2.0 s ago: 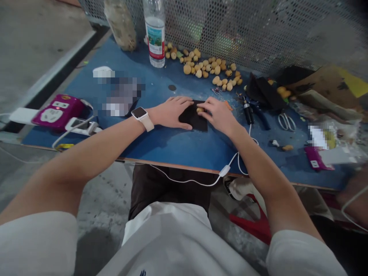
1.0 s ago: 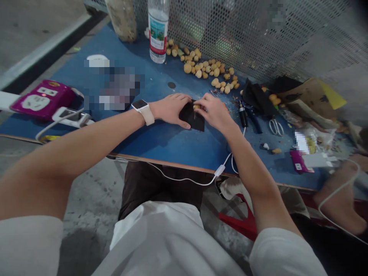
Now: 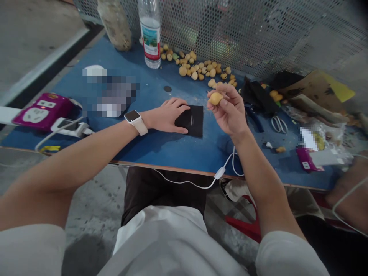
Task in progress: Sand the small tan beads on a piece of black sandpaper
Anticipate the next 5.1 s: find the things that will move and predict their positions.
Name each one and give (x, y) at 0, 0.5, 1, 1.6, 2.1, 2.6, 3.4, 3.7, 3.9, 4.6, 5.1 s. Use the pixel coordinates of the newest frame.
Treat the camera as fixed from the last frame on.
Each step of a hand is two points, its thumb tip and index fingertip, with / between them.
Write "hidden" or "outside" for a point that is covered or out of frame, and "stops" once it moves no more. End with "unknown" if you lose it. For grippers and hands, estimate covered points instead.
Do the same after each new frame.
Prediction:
small tan bead: (216, 98) (196, 118) (195, 115) (192, 119) (194, 109) (191, 116) (188, 122) (193, 126) (192, 112) (196, 111) (196, 127)
right hand: (218, 101)/(206, 90) (191, 119)/(190, 114) (190, 118)/(189, 116) (188, 119)/(189, 117) (188, 116)/(187, 115) (186, 117)/(186, 116) (186, 119)/(185, 119) (189, 123)/(186, 122) (185, 118)/(184, 117) (186, 117)/(187, 116) (193, 121)/(190, 123)

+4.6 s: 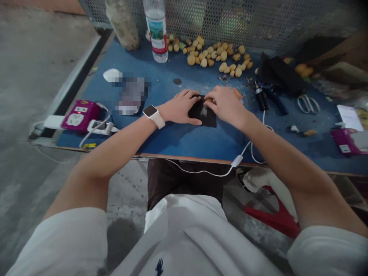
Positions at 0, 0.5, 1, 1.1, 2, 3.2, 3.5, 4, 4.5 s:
small tan bead: (208, 100) (208, 117) (208, 104) (208, 102) (209, 111) (207, 105) (228, 76) (244, 75) (239, 80)
right hand: (198, 108)/(198, 107) (205, 111)/(202, 114) (205, 107)/(201, 110) (205, 106)/(202, 108) (206, 112)/(202, 112) (204, 109)/(203, 108) (225, 77)/(218, 76) (254, 62)/(230, 73) (243, 74)/(230, 77)

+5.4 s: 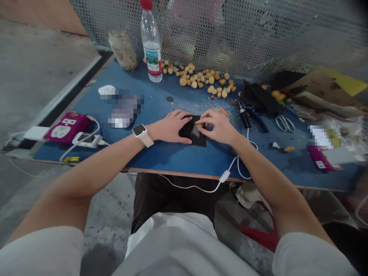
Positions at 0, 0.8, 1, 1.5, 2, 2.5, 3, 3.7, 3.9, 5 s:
small tan bead: (200, 126) (198, 131) (200, 122) (201, 119) (195, 130) (196, 127) (198, 124) (195, 130) (197, 125) (200, 117)
right hand: (197, 128)/(193, 126) (196, 130)/(193, 129) (196, 127)/(194, 127) (195, 127)/(193, 126) (193, 129)/(190, 129) (192, 131)/(189, 130) (194, 128)/(190, 127) (194, 127)/(191, 126) (195, 125)/(192, 124) (192, 122)/(192, 119)

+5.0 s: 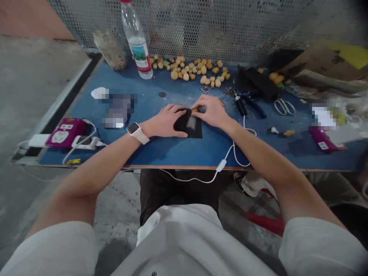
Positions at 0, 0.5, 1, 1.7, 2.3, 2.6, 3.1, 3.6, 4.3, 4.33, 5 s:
small tan bead: (194, 110) (194, 113) (208, 92) (188, 110) (193, 100) (189, 106) (186, 104) (187, 103) (189, 104) (189, 103) (192, 98)
black sandpaper square: (190, 124) (190, 123) (185, 110) (189, 112) (190, 110) (189, 112) (189, 113) (189, 113) (190, 114) (190, 113) (193, 112)
left hand: (188, 136)/(188, 113) (187, 137)/(189, 107) (181, 110)/(180, 104) (188, 106)/(190, 110) (188, 110)/(192, 111) (186, 111)/(192, 110) (185, 111)/(192, 110) (186, 112)/(193, 110) (186, 112)/(192, 111) stops
right hand: (187, 115)/(187, 113) (190, 116)/(192, 114) (195, 98)/(195, 86) (187, 109)/(183, 106) (187, 106)/(184, 102) (186, 105)/(184, 101) (184, 103)/(185, 99) (183, 104)/(186, 99) (184, 102)/(188, 98) stops

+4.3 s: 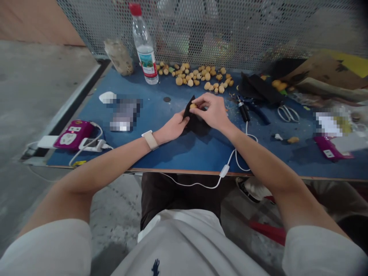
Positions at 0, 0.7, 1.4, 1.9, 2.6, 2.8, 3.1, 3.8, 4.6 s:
small tan bead: (193, 107) (196, 102) (196, 104) (210, 91) (205, 96) (205, 96) (204, 97) (203, 100) (198, 109)
black sandpaper square: (194, 117) (196, 116) (195, 115) (196, 119) (189, 109) (189, 109) (190, 112) (189, 111) (184, 112)
left hand: (190, 116)/(195, 115) (190, 117)/(195, 117) (190, 118)/(195, 116) (189, 116)/(194, 113) (180, 109)/(188, 99) (180, 109)/(188, 99) (180, 109)/(187, 100) (178, 107)/(184, 98) (174, 108)/(180, 95)
right hand: (187, 106)/(192, 102) (186, 106)/(192, 101) (188, 107)/(193, 102) (205, 92)/(206, 84) (205, 102)/(203, 89) (204, 103)/(203, 89) (204, 102)/(202, 91) (200, 107)/(204, 97) (192, 114)/(199, 106)

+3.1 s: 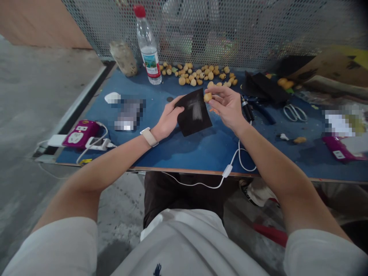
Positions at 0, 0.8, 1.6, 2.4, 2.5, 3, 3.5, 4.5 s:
small tan bead: (208, 97) (207, 100) (201, 108) (198, 106) (198, 106) (197, 108) (203, 105) (210, 114)
black sandpaper square: (193, 112) (192, 112) (187, 112) (185, 118) (185, 118) (187, 123) (192, 127) (193, 118)
left hand: (183, 109)/(191, 101) (181, 107)/(188, 98) (177, 108)/(183, 95) (179, 119)/(180, 98) (182, 122)/(182, 102) (188, 134)/(185, 109) (193, 140)/(191, 113) (193, 131)/(191, 115)
right hand: (207, 102)/(206, 91) (204, 107)/(207, 97) (195, 115)/(202, 107) (196, 118)/(195, 114) (196, 119)/(194, 113) (194, 116)/(189, 116) (199, 116)/(199, 113) unknown

